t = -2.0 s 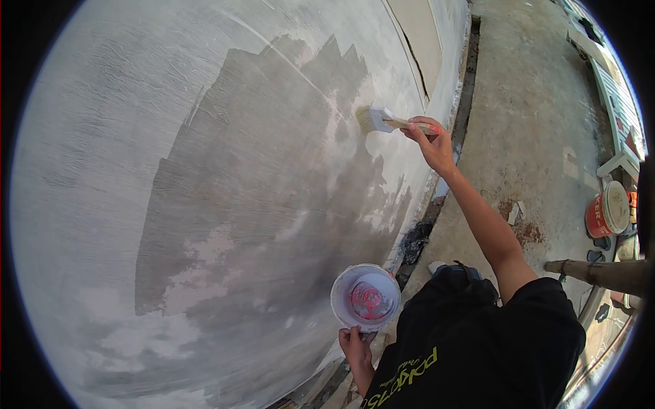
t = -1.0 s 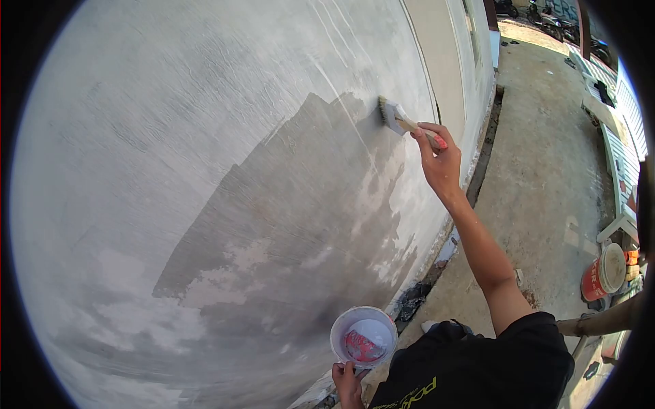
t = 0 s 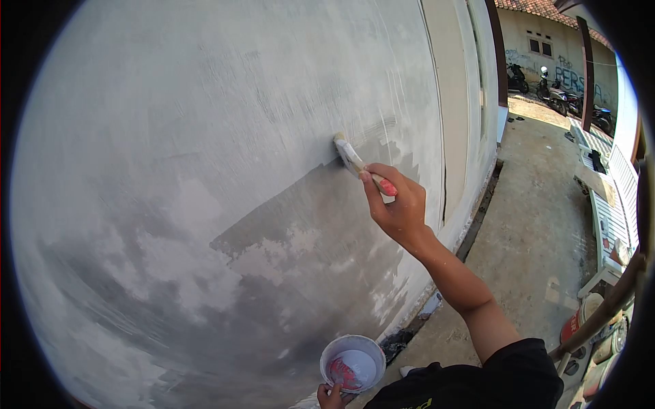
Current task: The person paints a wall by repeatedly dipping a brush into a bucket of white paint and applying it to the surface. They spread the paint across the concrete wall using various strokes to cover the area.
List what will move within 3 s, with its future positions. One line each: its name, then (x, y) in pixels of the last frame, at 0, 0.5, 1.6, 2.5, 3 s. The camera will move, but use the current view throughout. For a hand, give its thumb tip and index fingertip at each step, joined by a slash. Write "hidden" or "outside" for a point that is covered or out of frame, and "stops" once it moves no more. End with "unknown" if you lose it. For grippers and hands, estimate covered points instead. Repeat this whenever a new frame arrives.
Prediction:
wooden-handled paintbrush: (358, 166) (376, 139) (301, 210) (338, 378) (340, 350)
small plastic paint bucket: (353, 364) (352, 374) (338, 382) (325, 378) (329, 374)
left hand: (339, 380)/(333, 387) (340, 392)/(331, 396) (330, 404)/(324, 407) (327, 401)/(317, 404) (325, 397)/(318, 401)
right hand: (364, 174)/(370, 168) (395, 138)/(397, 133) (333, 223)/(335, 210) (345, 380)/(341, 377) (347, 332)/(350, 331)

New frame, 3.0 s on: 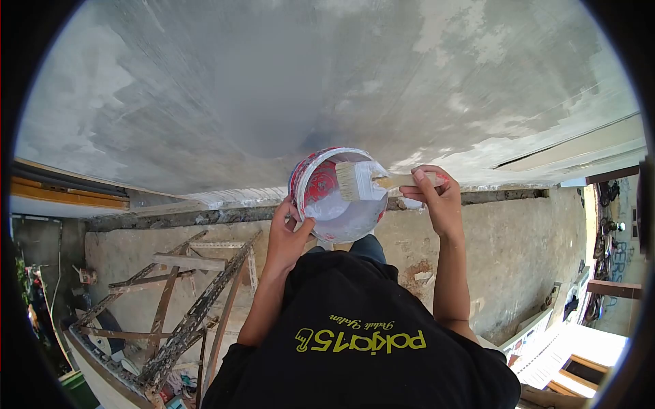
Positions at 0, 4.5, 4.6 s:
small plastic paint bucket: (339, 194) hidden (356, 196)

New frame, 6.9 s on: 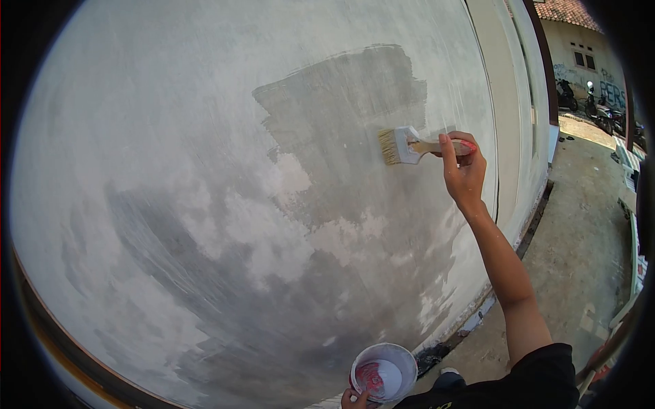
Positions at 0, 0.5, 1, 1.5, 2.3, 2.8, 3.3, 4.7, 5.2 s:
wooden-handled paintbrush: (422, 146) (332, 264) (470, 124) (423, 153) (428, 109) (453, 85) (458, 59) hidden (373, 270)
left hand: (365, 389)/(358, 394) (370, 385)/(362, 392) (363, 390)/(354, 393) (372, 386)/(363, 390) (374, 371)/(366, 375) stops
right hand: (442, 138)/(442, 136) (341, 280)/(351, 274) (479, 122)/(481, 122) (449, 148)/(449, 144) (456, 97)/(453, 97) (461, 78)/(464, 77) (464, 51)/(469, 51) unknown

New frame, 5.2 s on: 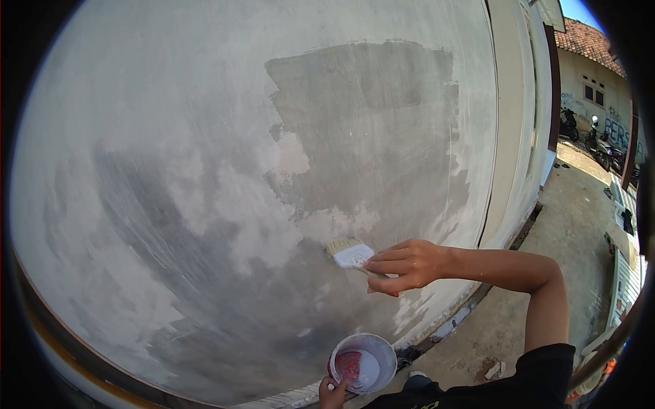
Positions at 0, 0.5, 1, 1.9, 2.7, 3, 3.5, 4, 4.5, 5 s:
wooden-handled paintbrush: (364, 265) (282, 52) (329, 261) (387, 254) (388, 309) (385, 365) (390, 371) stops
left hand: (348, 378)/(339, 383) (343, 387)/(335, 389) (345, 383)/(337, 387) (341, 383)/(332, 384) (344, 381)/(335, 383) (352, 378)/(342, 380) (357, 382)/(347, 383) stops
right hand: (376, 282)/(377, 278) (305, 94)/(294, 75) (343, 285)/(342, 270) (399, 270)/(400, 264) (396, 318)/(394, 310) (387, 370)/(383, 363) unknown

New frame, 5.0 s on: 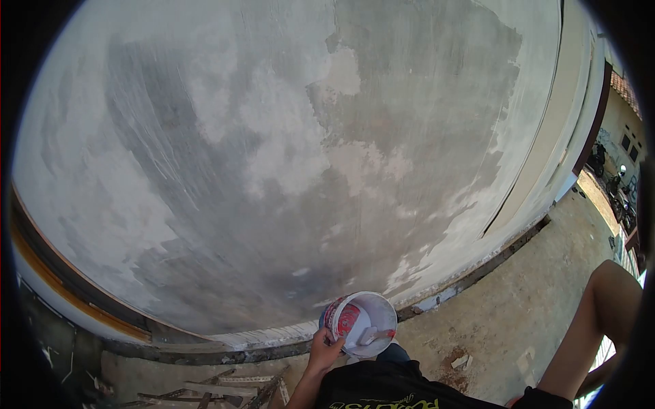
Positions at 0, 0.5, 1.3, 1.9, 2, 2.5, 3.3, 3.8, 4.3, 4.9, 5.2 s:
wooden-handled paintbrush: (376, 334) (375, 331) (376, 326) (380, 318) (380, 314) (379, 315) (397, 314) (394, 326) (404, 310) (430, 284) (432, 281)
small plastic paint bucket: (360, 324) (361, 321) (362, 314) (364, 309) (363, 307) (363, 307) (373, 314) (373, 318) (369, 310) (398, 291) (398, 293)
left hand: (344, 339)/(333, 341) (347, 337)/(335, 340) (347, 327)/(336, 330) (345, 328)/(334, 327) (344, 328)/(332, 326) (348, 330)/(337, 328) (352, 334)/(343, 330) (351, 334)/(342, 330) (351, 327)/(343, 324) (382, 309)/(374, 311) (380, 310)/(372, 310)

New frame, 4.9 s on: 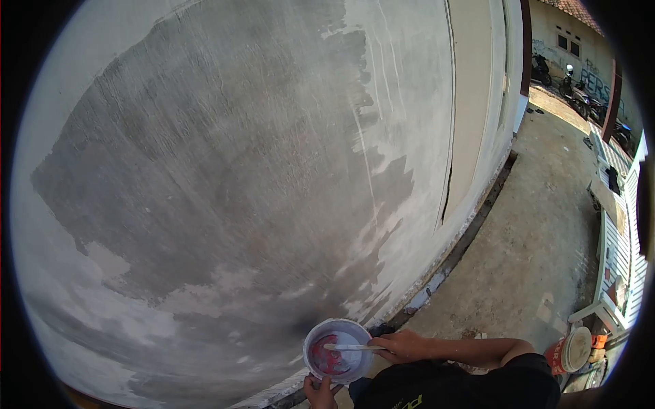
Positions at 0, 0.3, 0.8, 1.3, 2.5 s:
wooden-handled paintbrush: (358, 348) (365, 339) stops
right hand: (376, 354)/(370, 344) (381, 347)/(375, 337) (386, 343)/(381, 335) stops

